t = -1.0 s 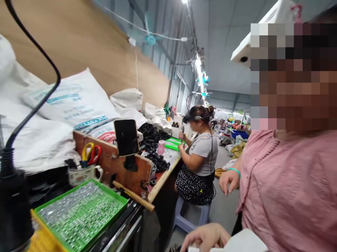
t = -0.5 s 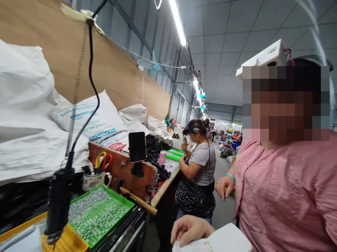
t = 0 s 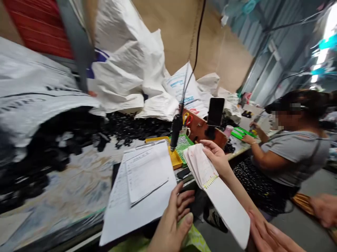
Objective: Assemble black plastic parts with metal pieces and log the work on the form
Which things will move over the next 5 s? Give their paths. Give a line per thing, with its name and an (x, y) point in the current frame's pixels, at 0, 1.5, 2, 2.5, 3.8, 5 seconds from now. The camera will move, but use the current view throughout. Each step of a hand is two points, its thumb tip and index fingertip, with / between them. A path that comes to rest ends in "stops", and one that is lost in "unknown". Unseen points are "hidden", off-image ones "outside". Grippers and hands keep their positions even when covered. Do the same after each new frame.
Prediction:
small spiral notepad: hidden (130, 171) (105, 186) (84, 198) stops
blue ballpoint pen: hidden hidden hidden (172, 157) (164, 181) (163, 183)
left hand: (187, 208)/(182, 183) (138, 158)/(146, 160) (101, 160)/(107, 165) (130, 234)/(141, 194) (143, 210)/(151, 193) unknown

